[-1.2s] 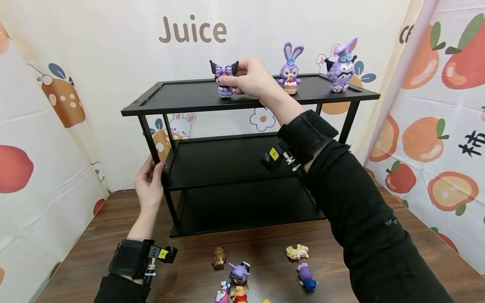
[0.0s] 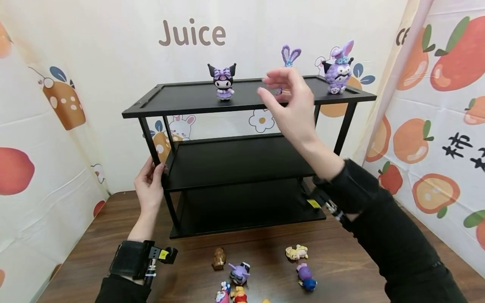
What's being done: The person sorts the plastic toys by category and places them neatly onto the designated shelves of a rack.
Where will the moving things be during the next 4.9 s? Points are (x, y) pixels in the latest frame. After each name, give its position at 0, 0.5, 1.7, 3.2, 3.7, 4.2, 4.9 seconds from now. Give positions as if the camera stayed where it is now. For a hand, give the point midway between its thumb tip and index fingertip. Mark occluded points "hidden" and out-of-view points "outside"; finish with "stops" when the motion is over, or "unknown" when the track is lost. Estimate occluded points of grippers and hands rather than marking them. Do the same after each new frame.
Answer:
purple-eared Kuromi figurine with dark bow: (239, 273) (239, 273) (239, 273) (239, 273) (239, 273) (239, 271) (239, 260)
left hand: (157, 159) (157, 158) (157, 158) (228, 230) (238, 269) (243, 277) (244, 266)
right hand: (265, 81) (332, 135) (339, 164) stops

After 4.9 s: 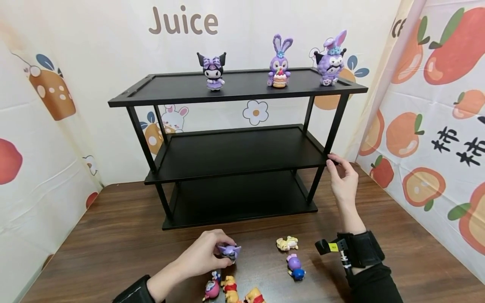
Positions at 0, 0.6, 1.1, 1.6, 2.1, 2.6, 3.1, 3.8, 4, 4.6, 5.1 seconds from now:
purple-eared Kuromi figurine with dark bow: (229, 252) (209, 224) (178, 173) (161, 119) (147, 76) (148, 81) stops
left hand: (234, 258) (215, 229) (186, 179) unknown

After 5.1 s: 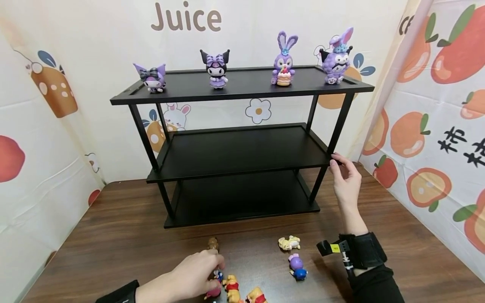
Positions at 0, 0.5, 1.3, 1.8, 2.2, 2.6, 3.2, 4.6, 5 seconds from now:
small figurine with pink hat: (215, 286) (215, 286) (222, 265) (220, 261) (215, 262) (221, 270) (224, 270) (218, 246) (208, 219)
left hand: (221, 284) (217, 294) (225, 267) (224, 263) (221, 264) (217, 262) (224, 283) (222, 251) (210, 221)

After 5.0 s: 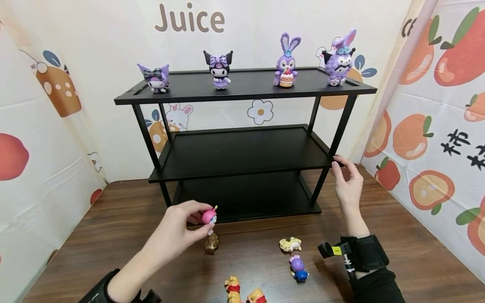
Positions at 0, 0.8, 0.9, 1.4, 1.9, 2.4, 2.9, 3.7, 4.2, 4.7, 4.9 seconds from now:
small figurine with pink hat: (210, 219) (182, 161) (180, 158) stops
left hand: (212, 221) (181, 160) (179, 157) (176, 155) (177, 154) (178, 158) (179, 154) (179, 154) (173, 151) (222, 208) (240, 244)

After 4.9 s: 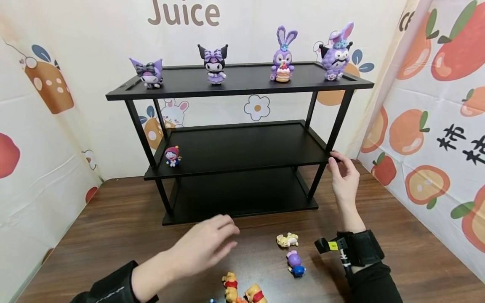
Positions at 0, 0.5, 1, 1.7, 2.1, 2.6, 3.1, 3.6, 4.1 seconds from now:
small figurine with orange headdress: (242, 300) (242, 300) (241, 299) (244, 293) (234, 262) (228, 240) (229, 244) stops
left hand: (237, 242) outside outside outside (240, 270) (234, 246) stops

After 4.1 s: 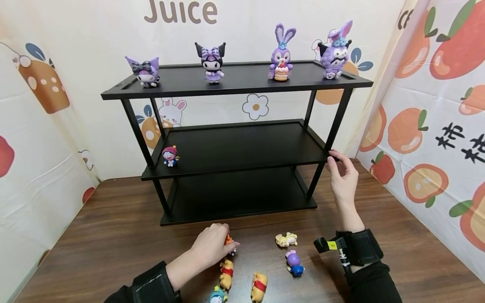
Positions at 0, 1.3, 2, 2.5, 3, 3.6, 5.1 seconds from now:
small figurine with orange headdress: (230, 243) (228, 245) (220, 207) (217, 159) (221, 151) stops
left hand: (233, 245) (229, 247) (222, 207) (218, 158) (221, 145) (223, 146) (219, 174)

